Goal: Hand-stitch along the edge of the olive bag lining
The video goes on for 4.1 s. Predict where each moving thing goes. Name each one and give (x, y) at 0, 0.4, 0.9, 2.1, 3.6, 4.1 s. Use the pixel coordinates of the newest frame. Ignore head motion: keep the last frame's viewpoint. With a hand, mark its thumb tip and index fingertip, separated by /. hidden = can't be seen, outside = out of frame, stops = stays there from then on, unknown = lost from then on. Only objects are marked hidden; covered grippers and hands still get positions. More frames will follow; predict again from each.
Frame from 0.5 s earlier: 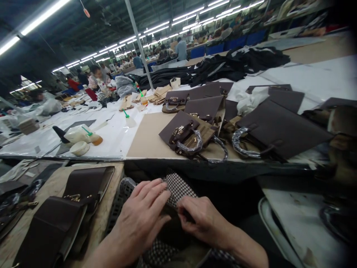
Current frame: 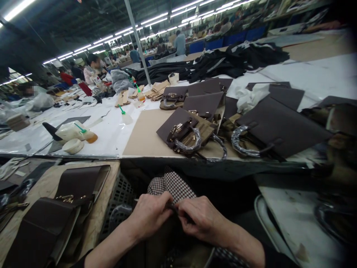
left hand: (167, 211)/(171, 205) (171, 206)/(174, 208) (173, 205)/(174, 207) (169, 202)/(171, 207) (170, 200)/(168, 206) (186, 212)/(191, 204)
right hand: (187, 215)/(182, 219) (189, 210)/(185, 211) (191, 210)/(186, 213) (186, 208)/(183, 209) (184, 203)/(180, 207) (208, 236)/(201, 226)

